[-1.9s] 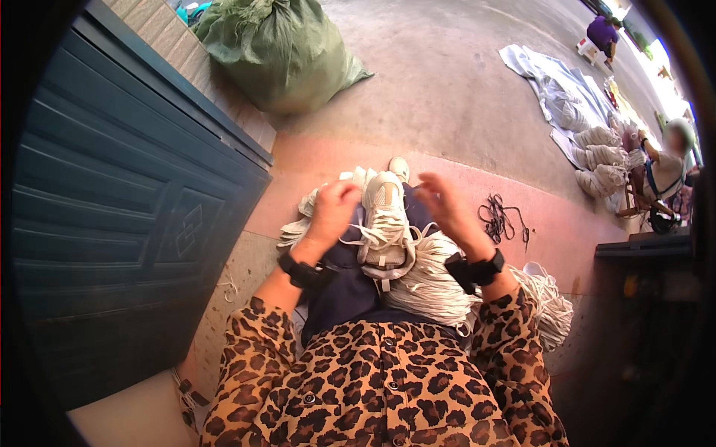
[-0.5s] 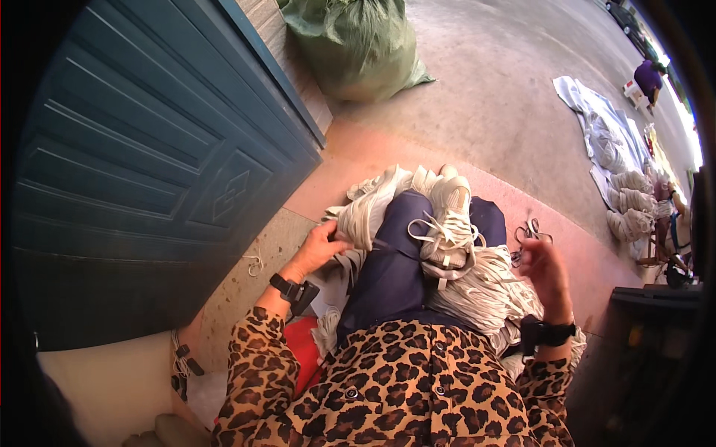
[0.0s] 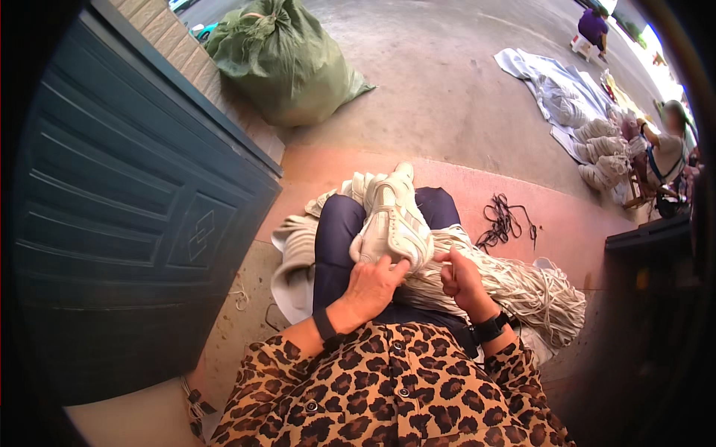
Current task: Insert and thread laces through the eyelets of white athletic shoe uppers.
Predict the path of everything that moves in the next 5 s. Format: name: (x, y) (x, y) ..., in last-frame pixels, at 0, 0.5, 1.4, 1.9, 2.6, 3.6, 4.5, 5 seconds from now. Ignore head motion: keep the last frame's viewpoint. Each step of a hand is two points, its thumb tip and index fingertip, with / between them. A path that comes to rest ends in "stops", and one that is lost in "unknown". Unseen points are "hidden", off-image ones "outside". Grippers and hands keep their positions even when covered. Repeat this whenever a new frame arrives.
white athletic shoe upper: (392, 227) (393, 230) (399, 231) (397, 231) (389, 228) (388, 205) (390, 227) (391, 230)
flat white shoelace: hidden hidden hidden (409, 248) (397, 229) (395, 224) (389, 213) (388, 215)
left hand: (400, 283)/(400, 271) (406, 284)/(408, 278) (384, 261)/(376, 258) (380, 261)/(372, 254) (373, 250)/(365, 239) (407, 245)/(404, 259) (385, 226)/(378, 216) (384, 226)/(378, 217)
right hand: (452, 251)/(437, 261) (419, 258)/(429, 254) (419, 261)/(429, 266) (418, 265)/(426, 267) (410, 253)/(415, 252) (399, 214)/(391, 221) (401, 216)/(401, 215) (399, 222)/(400, 220)

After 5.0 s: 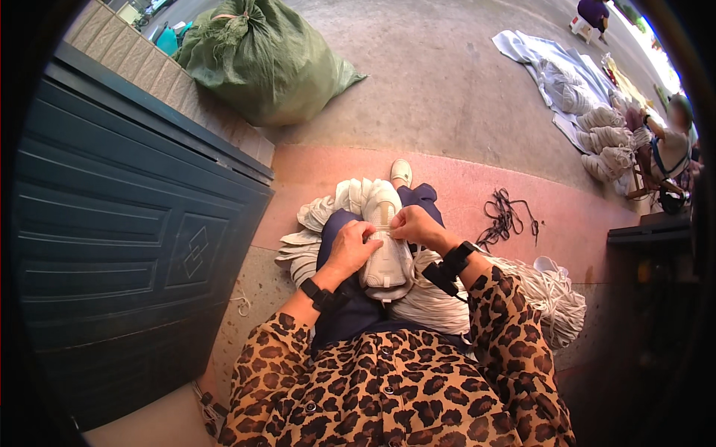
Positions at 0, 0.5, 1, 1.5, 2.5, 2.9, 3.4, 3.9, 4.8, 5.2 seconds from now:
flat white shoelace: (383, 229) (383, 229) (381, 227) (350, 223) (378, 227) (388, 235) (393, 222) (383, 229) (393, 232) (394, 233)
left hand: (378, 243)/(371, 232) (379, 242)/(372, 232) (379, 234)/(375, 228) (210, 190)/(207, 196) unknown
right hand: (394, 236)/(395, 234) (392, 235)/(394, 232) (383, 225)/(386, 222) (433, 257)/(435, 243) (686, 289)/(689, 277) (447, 244)/(442, 241) (402, 229)/(401, 230) (395, 241)/(398, 233) (402, 240)/(403, 231) (398, 246)/(397, 233)

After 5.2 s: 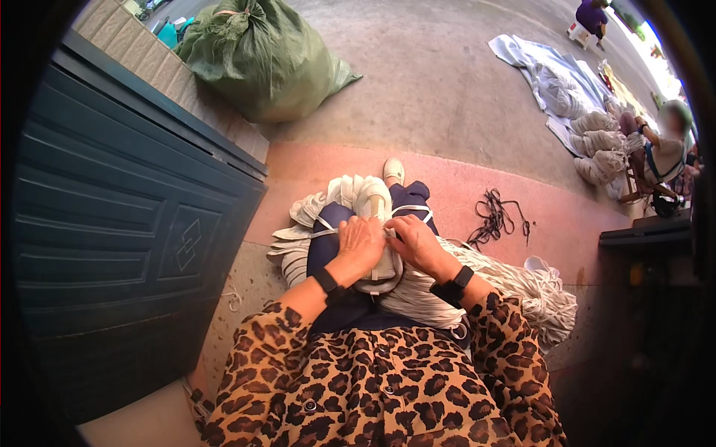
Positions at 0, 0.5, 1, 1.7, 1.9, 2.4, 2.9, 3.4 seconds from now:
flat white shoelace: (387, 227) (369, 227) (366, 219) (371, 223) (369, 223) (373, 225) (392, 222) (381, 218)
left hand: (376, 234)/(371, 232) (348, 231)/(350, 220) (356, 220)/(353, 221) (369, 234)/(361, 229) (366, 237)/(360, 229) (363, 241)/(365, 232) (396, 233)/(395, 238) (371, 228)/(375, 224)
right hand: (391, 239)/(390, 227) (366, 255)/(369, 248) (374, 222)/(381, 219) (379, 228)/(383, 234) (373, 230)/(382, 235) (380, 249)/(384, 247) (404, 222)/(392, 228) (385, 222)/(374, 224)

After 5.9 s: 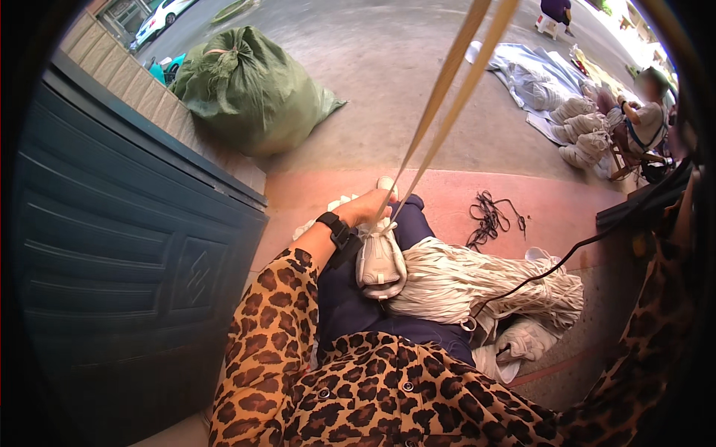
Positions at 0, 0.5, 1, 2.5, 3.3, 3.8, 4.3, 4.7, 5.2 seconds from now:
flat white shoelace: (420, 156) (455, 165) hidden (383, 241) (433, 218) (380, 233) (371, 236) stops
left hand: (393, 217)/(395, 209) (393, 234)/(401, 219) (365, 231)/(368, 226) (367, 236)/(370, 232) (394, 219)/(395, 210) (105, 246)/(105, 256) (307, 226)/(315, 234) (361, 246)/(364, 243) (353, 244)/(351, 245)

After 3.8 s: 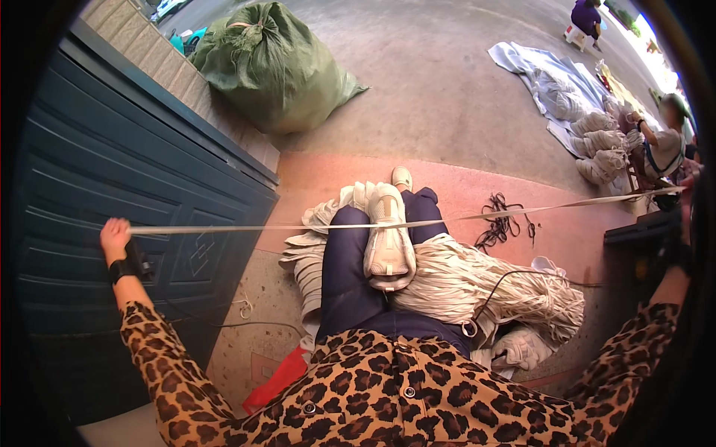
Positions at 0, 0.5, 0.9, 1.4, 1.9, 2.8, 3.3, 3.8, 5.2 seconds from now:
flat white shoelace: (389, 226) (382, 228) (386, 227) (382, 227) (385, 226) (393, 223) (392, 219) (445, 214) hidden
left hand: (110, 214)/(108, 225) (319, 211)/(326, 220) (371, 236)/(374, 233) (363, 233)/(360, 234) (374, 233)/(368, 232) (386, 228)/(381, 223) (395, 205)/(392, 200) (371, 211)/(372, 202) (378, 222)/(375, 222)

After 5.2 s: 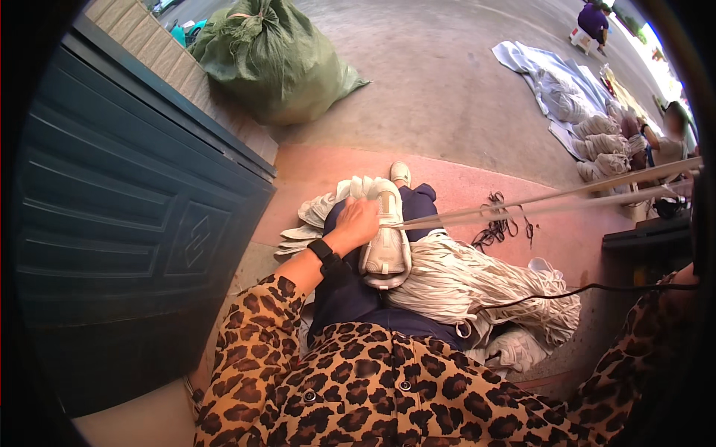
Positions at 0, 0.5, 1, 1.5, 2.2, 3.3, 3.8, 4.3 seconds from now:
flat white shoelace: hidden hidden (393, 223) (384, 230) (383, 230) (400, 228) (405, 208) (473, 218)
left hand: (377, 217)/(374, 216) (366, 157)/(372, 160) (184, 125)/(181, 136) (284, 191)/(292, 203) (362, 236)/(361, 234) (394, 235)/(389, 228) (398, 205)/(394, 204) (374, 223)/(374, 218)

